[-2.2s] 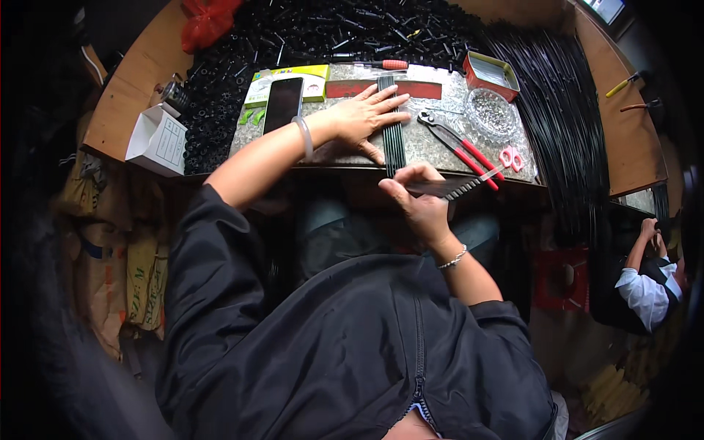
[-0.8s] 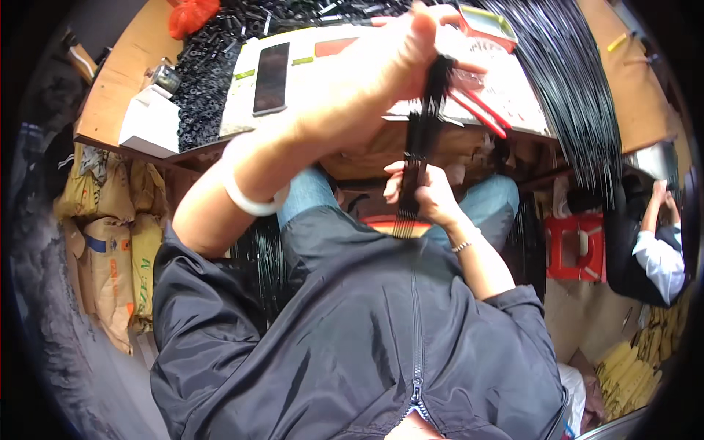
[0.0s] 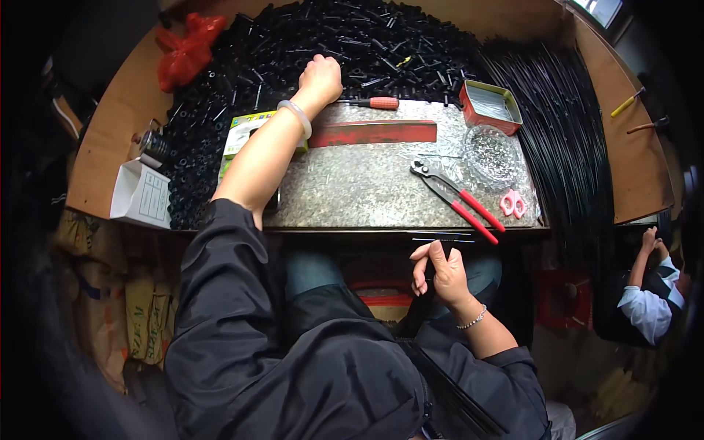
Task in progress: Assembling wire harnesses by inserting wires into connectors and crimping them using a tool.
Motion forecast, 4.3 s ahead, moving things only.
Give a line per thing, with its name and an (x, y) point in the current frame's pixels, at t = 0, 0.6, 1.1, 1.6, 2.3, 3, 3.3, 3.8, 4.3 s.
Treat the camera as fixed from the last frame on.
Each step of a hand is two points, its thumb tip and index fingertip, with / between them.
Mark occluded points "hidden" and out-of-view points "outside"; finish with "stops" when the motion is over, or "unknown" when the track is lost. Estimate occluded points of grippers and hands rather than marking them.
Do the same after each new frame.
bundle of black umbrella ribs: (411, 339) (469, 321) (433, 364) (385, 384) (382, 383) (386, 381) stops
long black plastic runner: hidden hidden (386, 132) (323, 259) (345, 296) (346, 304) (338, 314) (351, 312) (359, 307)
short black plastic runner: hidden hidden (406, 148) (346, 264) (373, 302) (382, 307) (385, 306) (390, 301) (394, 306)
left hand: (331, 77)/(329, 66) (449, 97)/(442, 88) (401, 147)/(397, 143) (351, 269)/(361, 265) (373, 310)/(384, 303) (381, 316)/(390, 305) (356, 318)/(384, 296) (387, 322)/(390, 295) (385, 322)/(392, 309)
right hand: (435, 241)/(413, 258) (476, 231)/(452, 249) (442, 276)/(416, 292) (400, 324)/(392, 321) (387, 334)/(382, 330) (389, 334)/(382, 326) (391, 332)/(381, 321) (397, 331)/(384, 323) (408, 326)/(383, 328)

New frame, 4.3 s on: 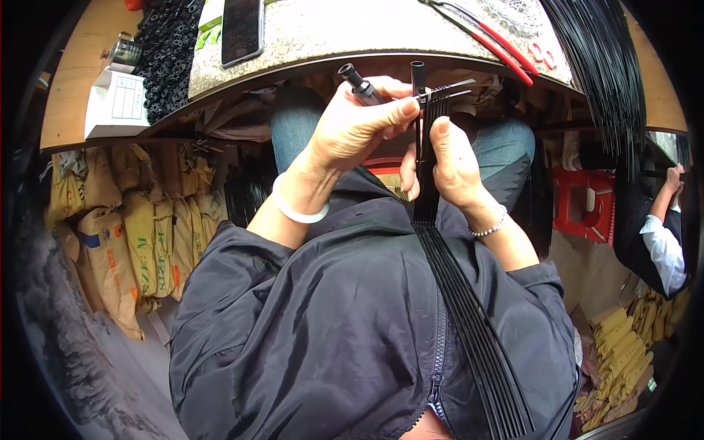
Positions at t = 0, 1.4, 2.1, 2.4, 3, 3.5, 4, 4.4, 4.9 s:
bundle of black umbrella ribs: (424, 223) (427, 224) (429, 221) (429, 220) (430, 220) (418, 225) (420, 253) (403, 121) (408, 101)
long black plastic runner: (362, 87) (425, 36) (421, 36) (418, 40) (428, 44) (433, 61) (473, 124) outside outside
left hand: (407, 107)/(416, 92) (422, 27)/(443, 32) (428, 53)/(441, 57) (428, 61)/(438, 62) (430, 77)/(438, 65) (430, 122)/(442, 82) (431, 183)/(454, 143) (338, 45)/(409, 46) (444, 92)/(414, 20)
right hand: (445, 114)/(404, 139) (446, 103)/(412, 153) (448, 102)/(413, 152) (450, 105)/(414, 158) (454, 104)/(419, 158) (455, 118)/(419, 167) (456, 184)/(408, 168) (421, 78)/(383, 127) (423, 76)/(384, 83)

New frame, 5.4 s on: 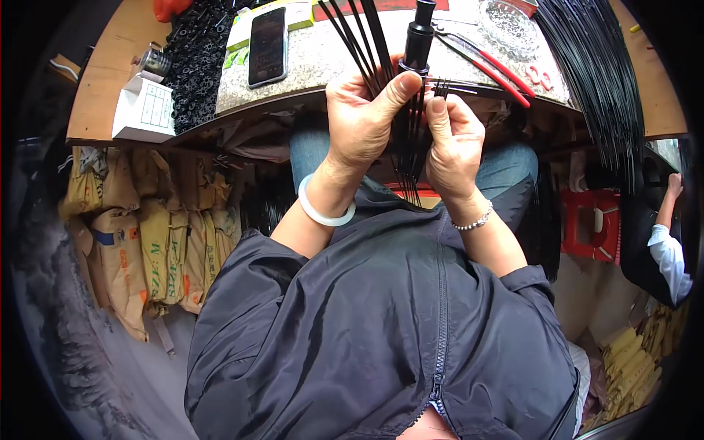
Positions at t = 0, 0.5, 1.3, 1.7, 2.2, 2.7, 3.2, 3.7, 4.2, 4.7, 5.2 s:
bundle of black umbrella ribs: (405, 123) (412, 122) (409, 121) (408, 121) (406, 121) (412, 116) (380, 104) (373, 111) (355, 116) (333, 113) (342, 96)
long black plastic runner: (418, 40) (423, 39) (417, 35) (406, 37) (409, 36) (414, 40) (359, 28) (365, 44) (345, 47) (306, 44) (329, 27)
red-handled pincers: (484, 62) (484, 62) (484, 62) (484, 62) (484, 62) (484, 62) (484, 62) (484, 62) (484, 62) (464, 51) (466, 111)
left hand: (415, 81)/(413, 63) (418, 76)/(418, 60) (419, 70)/(411, 51) (420, 73)/(406, 49) (419, 73)/(418, 52) (414, 78)/(421, 52) (414, 88)/(419, 38) (412, 80)/(416, 65) (393, 77)/(400, 57) (387, 85)/(391, 93) (366, 61)/(379, 44)
right hand: (436, 101)/(418, 104) (434, 98)/(427, 88) (424, 91)/(416, 87) (423, 92)/(416, 86) (429, 90)/(422, 86) (431, 82)/(415, 87) (368, 142)/(377, 135) (381, 124)/(422, 59) (402, 100)/(404, 103) (480, 72)/(491, 68) (504, 155)/(508, 121)

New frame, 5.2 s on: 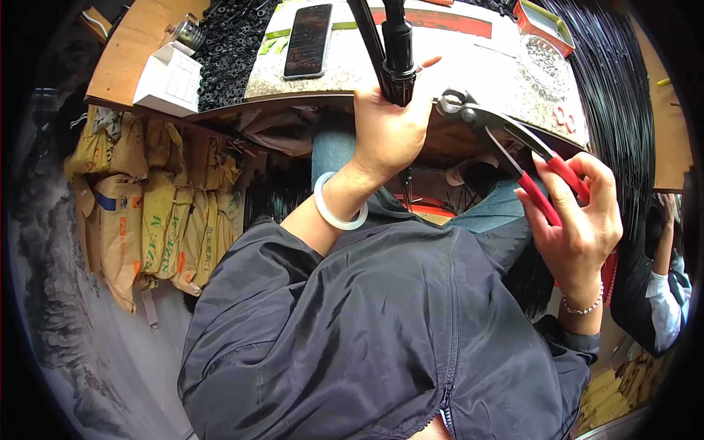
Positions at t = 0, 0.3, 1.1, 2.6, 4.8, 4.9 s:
bundle of black umbrella ribs: (396, 108) (396, 114) (397, 128) (403, 111) (386, 118) (382, 116)
long black plastic runner: (397, 38) (399, 42) (403, 63) (393, 41) (385, 59) (382, 57)
red-handled pincers: (509, 146) (499, 149) (474, 170) (553, 131) (529, 114) (526, 119)
left hand: (425, 80)/(440, 66) (424, 97)/(438, 72) (434, 110)/(451, 96) (456, 91)/(464, 65) (430, 89)/(439, 78) (428, 87)/(436, 75)
right hand: (533, 191)/(543, 163) (525, 200)/(538, 167) (487, 234)/(491, 200) (507, 176)/(509, 154) (505, 169)/(506, 152) (510, 171)/(511, 152)

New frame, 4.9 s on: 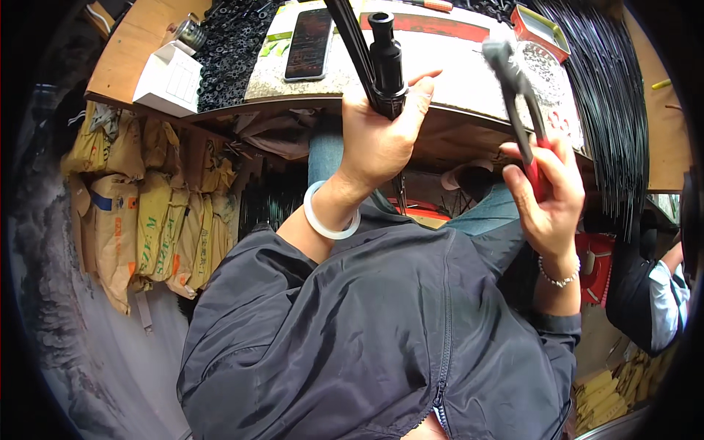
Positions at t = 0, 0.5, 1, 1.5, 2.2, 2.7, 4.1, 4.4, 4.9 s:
bundle of black umbrella ribs: (385, 117) (402, 115) (400, 136) (402, 138) (416, 137) (428, 132) (447, 108) (441, 123) (442, 135)
long black plastic runner: (386, 59) (408, 53) (412, 73) (413, 82) (428, 83) (439, 83) (457, 59) (452, 69) (454, 76)
red-handled pincers: (524, 119) (504, 143) (478, 198) (486, 179) (478, 182) (487, 173) (513, 176) (495, 199) (483, 219)
left hand: (430, 89)/(437, 77) (437, 94)/(449, 78) (453, 112)/(459, 120) (452, 117)/(466, 100) (463, 124)/(475, 104) (470, 118)/(480, 97) (493, 96)/(497, 88) (482, 116)/(494, 106) (493, 133)/(500, 116)
right hand: (508, 170)/(509, 151) (530, 178)/(542, 160) (482, 283)/(487, 228) (501, 235)/(501, 196) (489, 233)/(487, 172) (499, 195)/(489, 216) (497, 96)/(511, 88) (479, 115)/(497, 103) (474, 129)/(494, 117)

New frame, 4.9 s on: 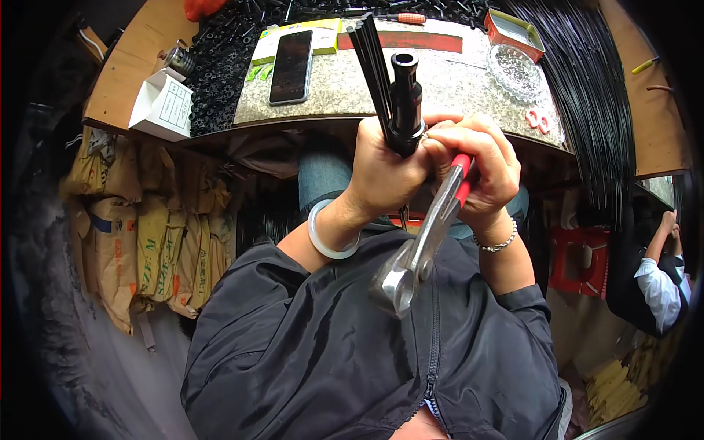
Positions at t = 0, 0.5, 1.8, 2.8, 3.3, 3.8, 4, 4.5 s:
bundle of black umbrella ribs: (400, 152) (393, 150) (354, 120) (323, 116) (268, 155) (472, 249) (434, 224) (435, 147)
long black plastic runner: (407, 97) (399, 93) (343, 60) (316, 60) (194, 107) hidden hidden hidden
red-handled pincers: (436, 223) (491, 187) (441, 141) (449, 124) (477, 106) stops
left hand: (447, 145)/(453, 127) (438, 142)/(444, 118) (401, 95)/(414, 86) (357, 81)/(368, 60) (245, 95)/(272, 69) (371, 221)/(384, 229) (227, 116)/(219, 107) (222, 81)/(219, 74)
right hand: (420, 145)/(437, 132) (418, 130)/(434, 119) (460, 176)/(448, 187) (462, 162)/(463, 157) (442, 185)/(443, 157) (480, 248)/(457, 240) (412, 216)/(416, 220) (419, 157)/(424, 157)

